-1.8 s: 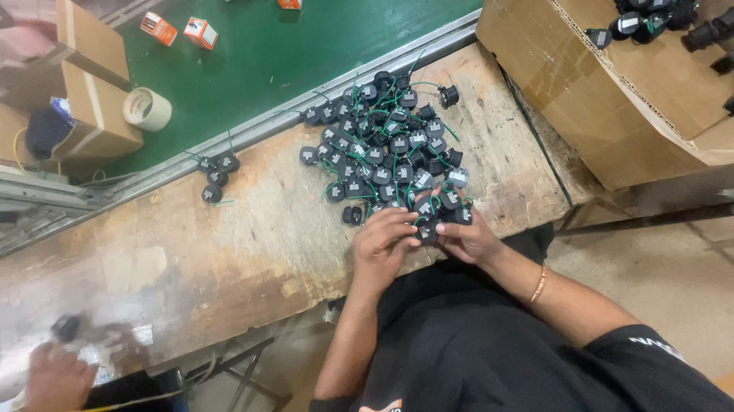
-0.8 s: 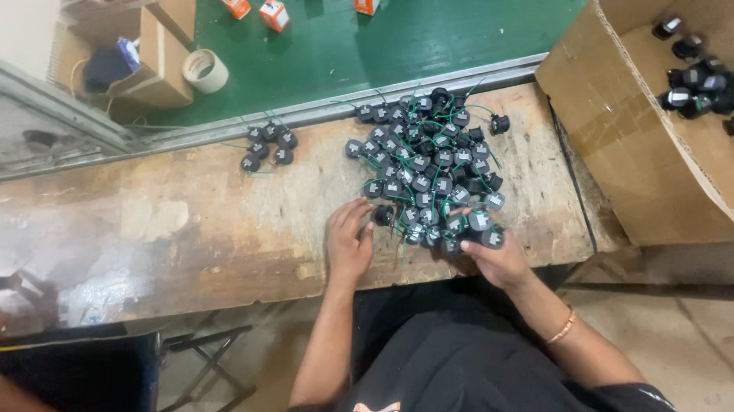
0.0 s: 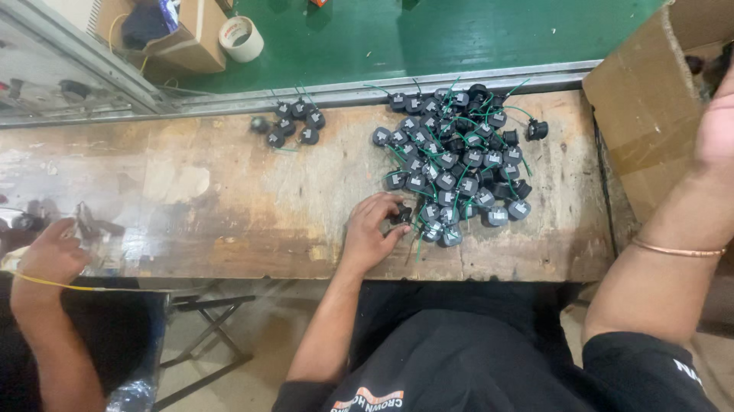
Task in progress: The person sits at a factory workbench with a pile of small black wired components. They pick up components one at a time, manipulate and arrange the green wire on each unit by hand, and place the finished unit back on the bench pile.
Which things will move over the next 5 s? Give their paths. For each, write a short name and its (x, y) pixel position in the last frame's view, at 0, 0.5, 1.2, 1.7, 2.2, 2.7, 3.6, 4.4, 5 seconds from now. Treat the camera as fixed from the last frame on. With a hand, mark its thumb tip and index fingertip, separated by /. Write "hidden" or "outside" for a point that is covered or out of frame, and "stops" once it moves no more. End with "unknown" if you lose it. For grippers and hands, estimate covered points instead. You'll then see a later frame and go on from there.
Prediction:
black component with green wire: (400, 214) (371, 209) (457, 263) (446, 265) (453, 273) (454, 270) hidden hidden hidden
left hand: (407, 229)/(396, 210) (376, 207)/(375, 201) (454, 253)/(459, 240) (445, 277)/(439, 265) (395, 224)/(394, 217) (401, 213)/(408, 203) (446, 268)/(450, 259) (440, 256)/(427, 254) (424, 233)/(417, 212)
right hand: (716, 62)/(714, 54) (459, 274)/(454, 270) (450, 275)/(443, 247) (434, 276)/(446, 265) (436, 283)/(442, 266) (444, 273)/(439, 259) (439, 275)/(443, 251) (438, 276)/(438, 255) (438, 276)/(446, 257)

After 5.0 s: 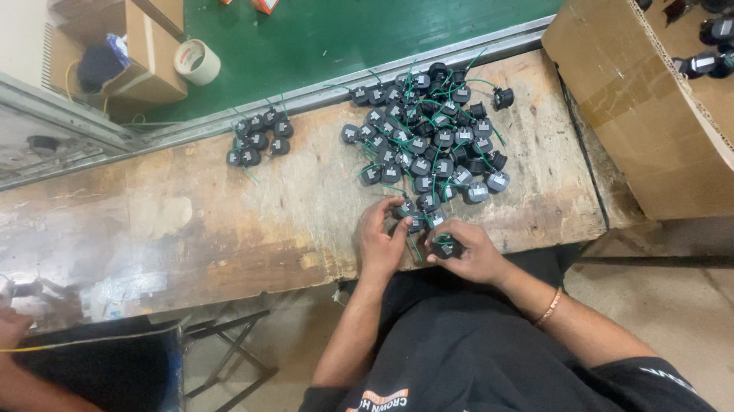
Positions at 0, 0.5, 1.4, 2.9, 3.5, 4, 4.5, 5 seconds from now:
bunch of black wired components: (445, 245) (444, 249) (453, 240) (462, 248) (458, 251) (449, 253) (460, 241) (463, 236)
black component with green wire: (403, 209) (399, 214) (393, 236) hidden hidden hidden hidden hidden
black component with green wire: (415, 223) (415, 223) (415, 223) (393, 222) (444, 249) hidden hidden hidden
left hand: (409, 220)/(398, 200) (407, 221)/(395, 202) (385, 238)/(363, 225) (380, 221)/(384, 211) (441, 238)/(438, 231) (440, 248)/(424, 242) (385, 199)/(369, 172) (395, 201)/(368, 168)
right hand: (430, 260)/(434, 239) (429, 260)/(426, 236) (435, 261)/(433, 227) (436, 265)/(441, 248) (439, 272)/(437, 237) (431, 267)/(429, 241) (444, 263)/(436, 240) (454, 254)/(439, 236)

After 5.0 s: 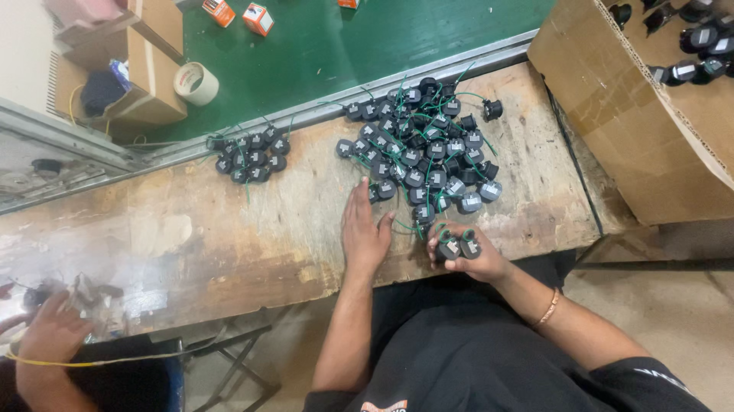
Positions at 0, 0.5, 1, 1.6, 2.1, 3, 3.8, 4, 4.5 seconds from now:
black component with green wire: (370, 191) (357, 217) (358, 215) (361, 218) (434, 245) hidden hidden hidden hidden
black component with green wire: (385, 189) (385, 189) (385, 189) (385, 189) (385, 189) (385, 189) (385, 189) (374, 200) (381, 196)
left hand: (390, 213)/(362, 182) (371, 213)/(347, 196) (371, 213)/(359, 200) (354, 218)/(350, 212) (423, 229)/(429, 225) (435, 243)/(425, 247) (368, 223)/(369, 203) (380, 225)/(378, 206) (390, 227)/(384, 203)
right hand: (449, 265)/(434, 247) (454, 261)/(440, 244) (456, 257)/(442, 239) (459, 251)/(445, 232) (445, 257)/(439, 234) (446, 256)/(440, 231) (461, 250)/(447, 227) stops

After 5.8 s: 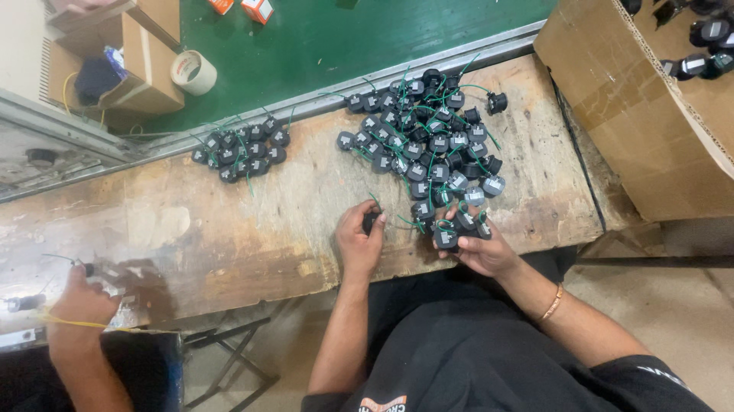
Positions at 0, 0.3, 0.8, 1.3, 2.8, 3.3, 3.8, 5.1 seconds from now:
bunch of black wired components: (460, 229) (460, 229) (463, 223) (458, 228) (473, 214) (465, 222) (463, 223) (450, 228)
black component with green wire: (370, 221) (370, 221) (389, 233) (439, 243) hidden hidden hidden hidden
black component with green wire: hidden hidden hidden hidden (435, 227) (410, 221) (408, 221) (436, 238)
left hand: (382, 217)/(374, 203) (383, 217)/(374, 203) (379, 230)/(371, 225) (433, 233)/(436, 225) (401, 211)/(405, 201) (418, 226)/(415, 213) (392, 215)/(383, 200) (432, 216)/(430, 209)
right hand: (462, 242)/(451, 217) (461, 242)/(450, 216) (463, 234)/(454, 208) (455, 247)/(453, 211) (489, 222)/(469, 193) (471, 237)/(461, 200) (469, 236)/(458, 200) (449, 249)/(430, 204)

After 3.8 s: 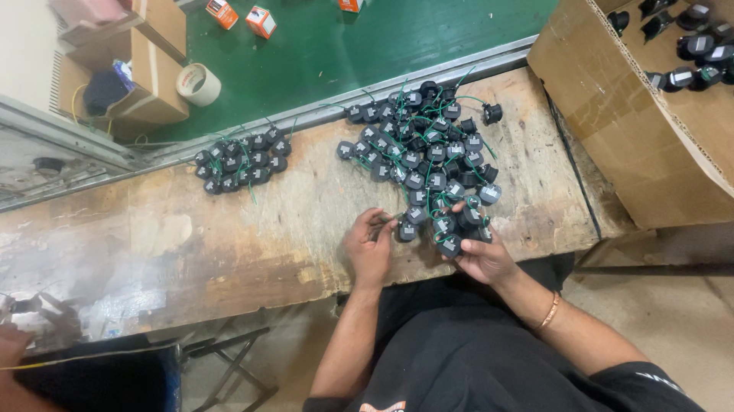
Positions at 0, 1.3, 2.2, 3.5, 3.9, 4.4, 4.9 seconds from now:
bunch of black wired components: (460, 231) (447, 236) (447, 237) (451, 240) (454, 246) (683, 140) hidden
black component with green wire: (406, 230) (434, 245) hidden hidden hidden hidden hidden
left hand: (391, 224)/(382, 209) (429, 224)/(427, 218) (431, 237)/(423, 237) (407, 230)/(397, 211) (405, 216)/(400, 208) (400, 214)/(400, 207) (397, 213)/(396, 205)
right hand: (466, 244)/(455, 208) (446, 257)/(427, 213) (432, 256)/(427, 220) (453, 257)/(439, 216) (443, 268)/(440, 229) (645, 167)/(716, 117) (540, 127)/(558, 95)

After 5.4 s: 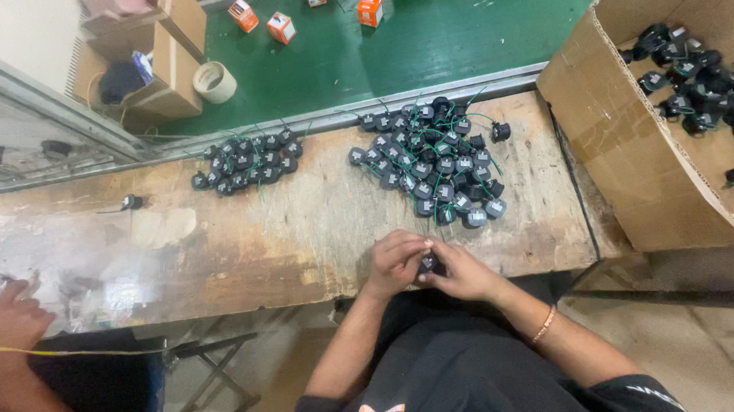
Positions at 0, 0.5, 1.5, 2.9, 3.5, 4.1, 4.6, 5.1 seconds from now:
small pile of black wired components: (248, 161) (248, 161) (251, 159) (359, 160) hidden hidden hidden hidden
black component with green wire: hidden hidden hidden (351, 212) (359, 229) (361, 237) (425, 266) (428, 261)
left hand: (422, 247)/(424, 241) (429, 255)/(422, 250) (242, 153)/(206, 146) (360, 208)/(354, 199) (373, 222)/(365, 223) (371, 231)/(366, 228) (417, 252)/(418, 247) (422, 269)/(416, 260)
right hand: (426, 277)/(419, 244) (427, 272)/(430, 257) (419, 281)/(412, 265) (423, 281)/(413, 263) (431, 274)/(416, 255) (429, 273)/(415, 256) (429, 277)/(419, 248) (427, 275)/(423, 252)

